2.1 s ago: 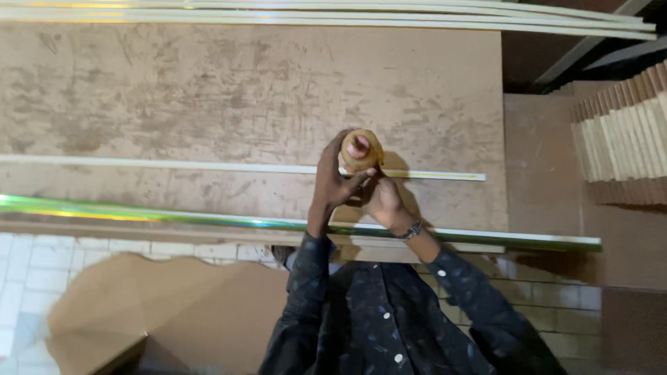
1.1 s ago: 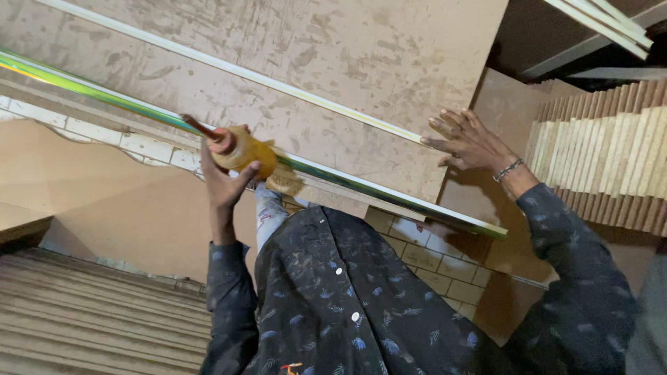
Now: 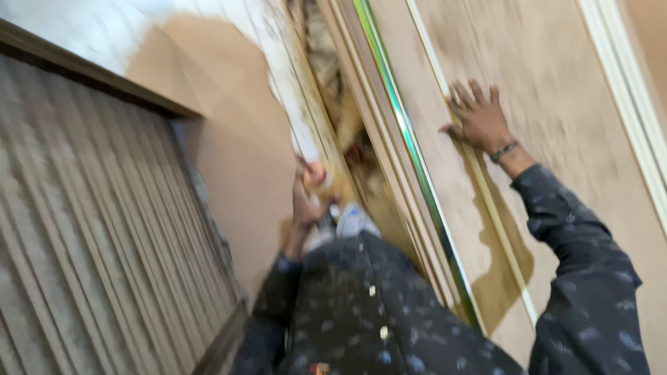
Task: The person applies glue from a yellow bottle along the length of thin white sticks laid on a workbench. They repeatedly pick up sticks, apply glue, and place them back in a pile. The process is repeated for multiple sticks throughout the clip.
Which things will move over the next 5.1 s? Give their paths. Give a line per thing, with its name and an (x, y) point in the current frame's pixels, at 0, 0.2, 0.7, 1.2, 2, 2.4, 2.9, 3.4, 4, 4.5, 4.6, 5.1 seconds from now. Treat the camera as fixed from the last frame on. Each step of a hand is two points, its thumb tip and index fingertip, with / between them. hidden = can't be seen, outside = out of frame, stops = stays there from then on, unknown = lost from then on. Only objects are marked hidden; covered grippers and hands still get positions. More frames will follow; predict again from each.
yellow glue bottle with red nozzle: (324, 181) (304, 149) (263, 35) outside outside outside outside outside outside outside outside outside
long thin white stick: (471, 158) (471, 158) (471, 158) (471, 158) (471, 158) (471, 158) outside outside outside outside outside outside
left hand: (341, 196)/(318, 166) (318, 158)/(294, 138) (286, 38)/(248, 24) outside outside outside outside outside outside outside outside outside
right hand: (438, 127)/(447, 93) (404, 45)/(413, 11) outside outside (403, 19)/outside outside outside outside outside outside outside outside

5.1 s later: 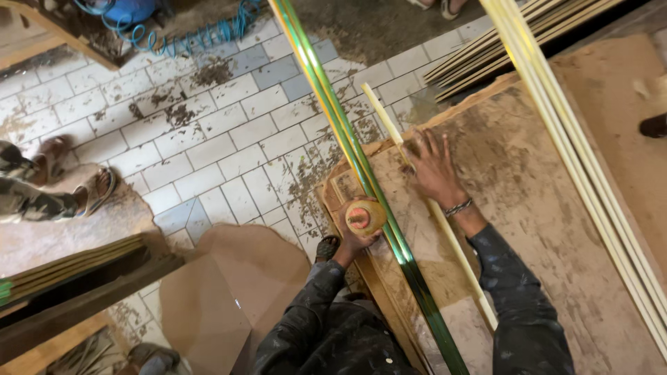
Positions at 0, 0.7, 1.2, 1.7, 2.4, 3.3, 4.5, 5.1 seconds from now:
yellow glue bottle with red nozzle: (365, 217) (367, 216) (365, 217) (395, 226) outside outside outside outside
long thin white stick: (443, 224) (423, 202) (445, 216) (502, 318) outside outside outside outside
thin white stick with shiny green face: (375, 187) (375, 187) (375, 187) (375, 187) (375, 187) (375, 187) outside outside
thin white stick with shiny green face: (371, 189) (371, 189) (371, 189) (371, 189) (371, 189) (371, 189) outside outside
thin white stick with shiny green face: (366, 190) (366, 190) (366, 190) (366, 190) (366, 190) (366, 190) outside outside
left hand: (385, 229)/(358, 195) (392, 226)/(358, 190) (389, 228)/(357, 190) (415, 240)/(400, 200) (493, 342)/(503, 346) (579, 276)/(588, 281) outside outside
right hand: (404, 171)/(404, 147) (355, 108)/(354, 69) (379, 122)/(388, 109) (440, 280)/(461, 250) outside outside outside outside

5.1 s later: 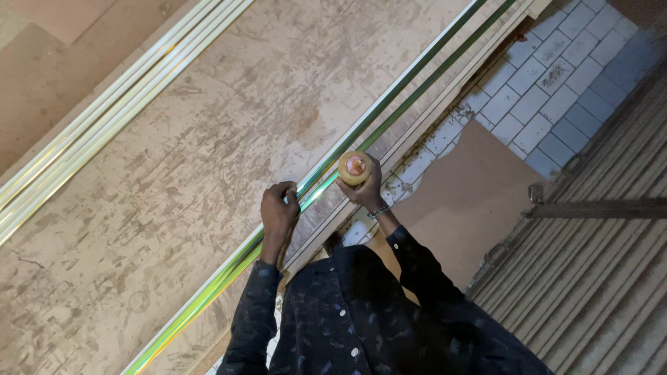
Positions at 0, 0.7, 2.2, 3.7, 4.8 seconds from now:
yellow glue bottle with red nozzle: (354, 168) (357, 167) (370, 166) (290, 262) (293, 207)
thin white stick with shiny green face: (318, 171) (272, 189) stops
thin white stick with shiny green face: (321, 174) (275, 193) (243, 236) stops
thin white stick with shiny green face: (333, 178) (333, 178) (299, 206) (227, 269) (226, 266)
left hand: (291, 189)/(293, 186) (284, 189)/(282, 176) (274, 246)/(275, 237) (244, 258)/(238, 258) (144, 347)/(143, 338)
right hand: (333, 177)/(358, 148) (334, 177)/(360, 149) (352, 180)/(374, 148) (278, 287)/(304, 254) (283, 226)/(306, 204)

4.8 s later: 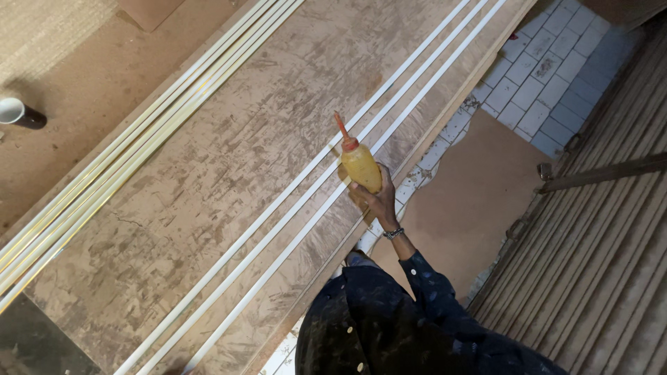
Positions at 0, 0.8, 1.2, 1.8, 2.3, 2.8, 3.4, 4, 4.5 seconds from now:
yellow glue bottle with red nozzle: (361, 167) (363, 194) (354, 159) (246, 155) (128, 289) (112, 317) (111, 324) (131, 301) (139, 295)
thin white stick with shiny green face: (302, 176) (294, 186) (288, 209) (287, 177) (264, 204) stops
thin white stick with shiny green face: (339, 192) (339, 192) (339, 192) (339, 192) (240, 295) (276, 267) stops
left hand: (215, 323)/(214, 313) (273, 224)/(265, 209) (215, 291)/(217, 272) (275, 196)/(267, 183) (197, 330)/(168, 356) (248, 321)/(225, 317) (256, 331)/(239, 331) (252, 331)/(239, 330) (249, 335)/(237, 333)
right hand: (353, 184)/(370, 165) (359, 220)/(378, 182) (375, 183)/(376, 153) (283, 157)/(259, 132) (156, 305)/(114, 253) (122, 331)/(80, 296) (127, 341)/(99, 303) (135, 313)/(115, 270) (141, 305)/(126, 270)

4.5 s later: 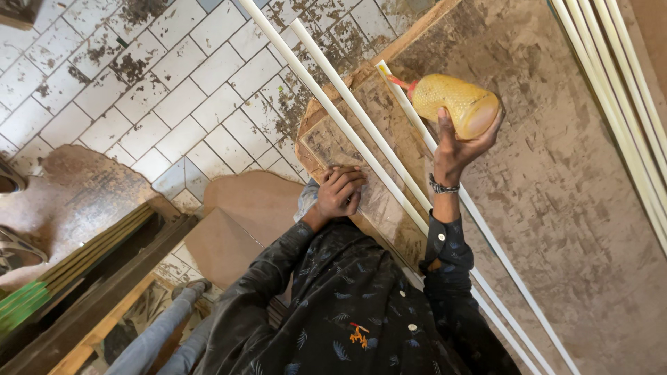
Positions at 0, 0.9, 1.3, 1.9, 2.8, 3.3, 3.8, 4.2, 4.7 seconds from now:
yellow glue bottle with red nozzle: (453, 105) (491, 275) (520, 334) outside outside outside outside outside outside
thin white stick with shiny green face: (480, 222) (457, 214) (486, 261) (501, 286) outside outside outside outside outside
left hand: (356, 187)/(364, 181) (433, 214)/(454, 192) (437, 198)/(442, 201) (440, 199)/(465, 198) outside (542, 340)/(545, 341) (526, 319)/(535, 319) (522, 306)/(527, 306) (542, 362)/(570, 351)
right hand: (445, 111)/(489, 96) (489, 271)/(511, 284) (516, 332)/(535, 346) outside outside outside outside outside outside

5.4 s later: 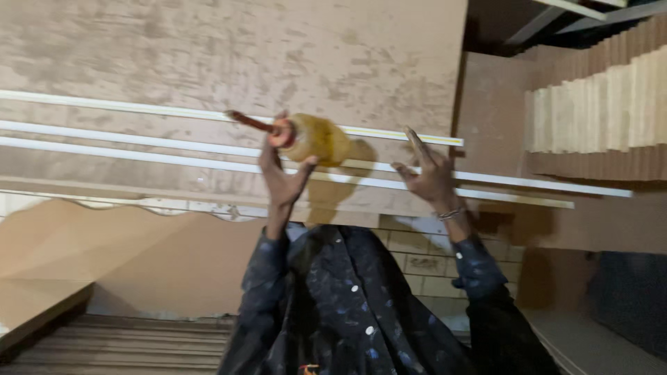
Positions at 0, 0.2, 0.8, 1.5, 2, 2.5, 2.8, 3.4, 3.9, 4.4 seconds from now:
yellow glue bottle with red nozzle: (313, 141) (300, 164) (286, 189) (166, 243) outside outside outside outside outside outside
left hand: (318, 154)/(284, 118) (313, 173)/(279, 145) (301, 192)/(260, 177) (185, 239)/(137, 249) (4, 311)/outside outside outside outside outside outside
right hand: (394, 165)/(406, 133) (449, 163)/(446, 130) (473, 150)/(454, 133) (336, 132)/(308, 105) (48, 105)/(11, 76) outside outside outside outside outside

